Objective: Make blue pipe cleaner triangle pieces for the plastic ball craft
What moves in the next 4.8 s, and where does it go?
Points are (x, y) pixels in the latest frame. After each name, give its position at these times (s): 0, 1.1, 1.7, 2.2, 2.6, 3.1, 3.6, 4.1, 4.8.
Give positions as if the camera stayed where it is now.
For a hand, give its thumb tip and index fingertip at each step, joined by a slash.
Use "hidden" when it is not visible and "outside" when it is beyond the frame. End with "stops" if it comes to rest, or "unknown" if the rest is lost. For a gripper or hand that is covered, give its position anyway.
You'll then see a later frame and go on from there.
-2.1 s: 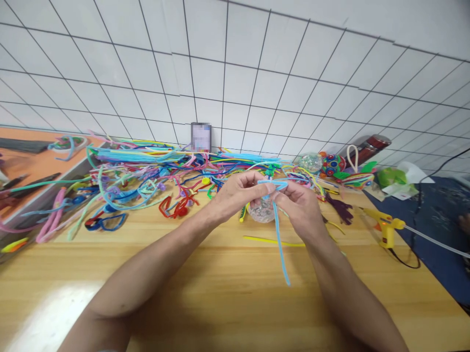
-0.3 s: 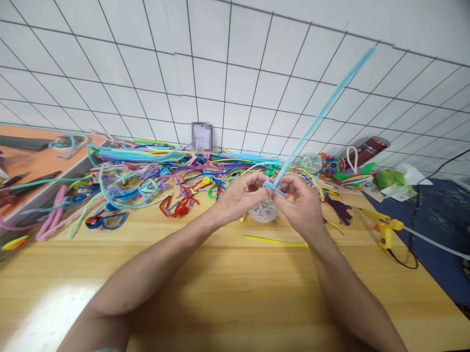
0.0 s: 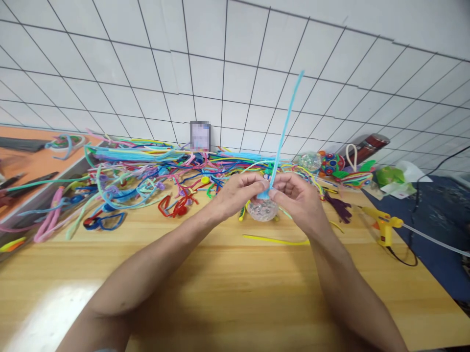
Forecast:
left hand: (272, 184)/(266, 194) (276, 191)/(267, 194) (276, 199)/(268, 204) (272, 195)/(264, 201) (268, 187)/(261, 194) (272, 176)/(263, 183) (273, 183)/(266, 185) (267, 174)/(262, 181) (279, 185)/(268, 190)
right hand: (267, 191)/(271, 185) (268, 192)/(269, 181) (273, 181)/(278, 189) (276, 184)/(274, 186) (275, 185)/(269, 184) (271, 192)/(265, 187) (271, 192)/(265, 189) (284, 188)/(278, 181) (270, 190)/(276, 199)

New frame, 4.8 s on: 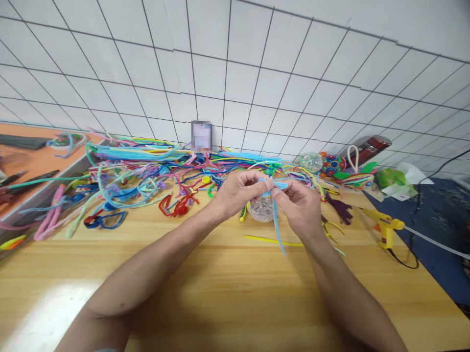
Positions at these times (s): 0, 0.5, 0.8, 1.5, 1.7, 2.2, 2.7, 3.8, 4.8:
left hand: (281, 186)/(270, 190) (278, 185)/(266, 187) (278, 184)/(265, 187) (281, 188)/(267, 189) (277, 179)/(266, 188) (278, 184)/(265, 191) (278, 182)/(262, 193) (272, 179)/(264, 191) (275, 197)/(265, 201)
right hand: (271, 190)/(278, 200) (270, 189)/(276, 198) (269, 190)/(278, 198) (270, 193)/(276, 198) (271, 192)/(279, 199) (269, 192)/(277, 198) (269, 192)/(277, 198) (269, 192)/(266, 192) (274, 189)/(276, 192)

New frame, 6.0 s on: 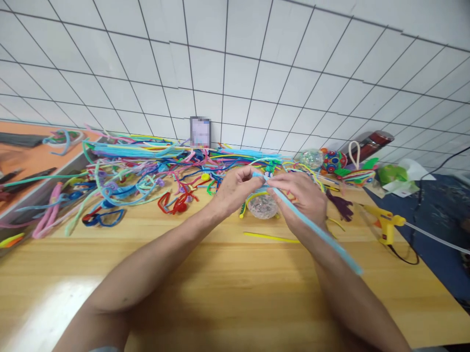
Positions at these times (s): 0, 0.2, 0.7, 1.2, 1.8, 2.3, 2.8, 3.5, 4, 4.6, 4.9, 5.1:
light blue pipe cleaner triangle piece: (264, 182) (264, 178) (266, 178) (267, 178) (266, 182) (269, 183) (269, 184) (286, 212) (268, 238) (260, 246) stops
left hand: (265, 181)/(261, 185) (263, 175)/(260, 181) (268, 174)/(264, 180) (273, 170)/(267, 179) (274, 170)/(263, 178) (279, 176)/(269, 184) (268, 170)/(266, 187) (297, 217)/(283, 215) (269, 233)/(265, 238) (266, 250)/(259, 250) (267, 254)/(258, 251) (264, 247)/(255, 248)
right hand: (271, 187)/(264, 186) (272, 189)/(260, 187) (273, 188)/(262, 178) (274, 188)/(261, 179) (274, 186)/(280, 182) (266, 186)/(273, 194) (268, 189)/(276, 196) (289, 216)/(291, 221) (273, 237)/(274, 242) (268, 245)/(267, 250) (266, 246)/(266, 250) (273, 242)/(273, 240)

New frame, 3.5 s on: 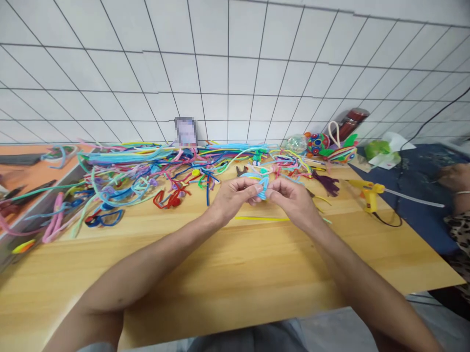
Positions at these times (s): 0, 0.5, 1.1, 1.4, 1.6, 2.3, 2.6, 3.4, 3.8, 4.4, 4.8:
light blue pipe cleaner triangle piece: (263, 188) (253, 215) (248, 225) (247, 227) (245, 223) (245, 224) (247, 228) (246, 222) (248, 223) (249, 218) (250, 219)
left hand: (269, 188)/(262, 191) (251, 209)/(252, 217) (251, 226)/(248, 228) (252, 229)/(247, 229) (249, 223)/(243, 227) (247, 226)/(246, 228) (248, 230)/(250, 232) (247, 225)/(244, 224) (247, 224)/(245, 214) (246, 222)/(246, 225) (247, 223)/(248, 224)
right hand: (267, 191)/(270, 196) (258, 214)/(260, 219) (255, 223)/(255, 228) (254, 224)/(254, 227) (258, 219)/(258, 217) (254, 222)/(247, 221) (254, 224)/(248, 225) (250, 226)/(243, 225) (254, 220)/(250, 224) (246, 224)/(249, 219) (247, 220)/(251, 221)

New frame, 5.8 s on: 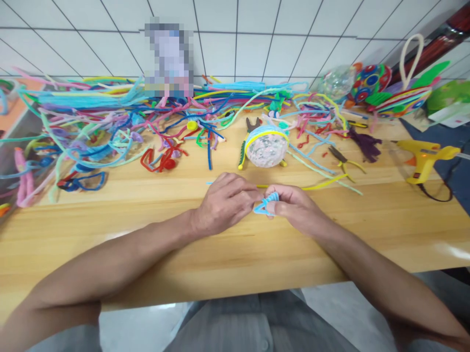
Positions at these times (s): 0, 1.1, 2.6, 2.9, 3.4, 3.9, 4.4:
light blue pipe cleaner triangle piece: (266, 204) (265, 204) (271, 173) (273, 146) (278, 139) (272, 144) (274, 134)
left hand: (254, 201)/(263, 199) (260, 206)/(267, 204) (263, 181)/(267, 169) (262, 154)/(268, 143) (263, 145)/(268, 142) (260, 144)/(264, 145) (269, 143)/(263, 161)
right hand: (266, 207)/(269, 207) (263, 208)/(268, 209) (260, 185)/(263, 169) (258, 156)/(265, 138) (261, 149)/(264, 134) (260, 151)/(262, 138) (263, 144)/(268, 128)

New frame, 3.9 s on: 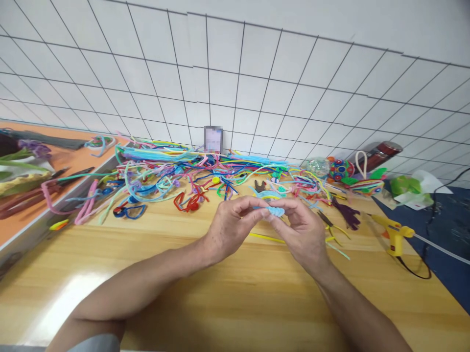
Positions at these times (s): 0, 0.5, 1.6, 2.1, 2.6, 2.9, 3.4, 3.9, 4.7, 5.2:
light blue pipe cleaner triangle piece: (274, 211) (275, 206) (274, 211) (274, 211) (270, 211) (270, 210) (271, 211) (271, 211) (271, 209) (267, 203)
left hand: (268, 211)/(269, 210) (273, 212)/(268, 220) (278, 217)/(267, 222) (270, 222)/(266, 221) (263, 218)/(258, 219) (262, 215)/(259, 220) (265, 220)/(269, 211) (269, 215)/(265, 219) (268, 214)/(258, 208) (269, 205)/(265, 211)

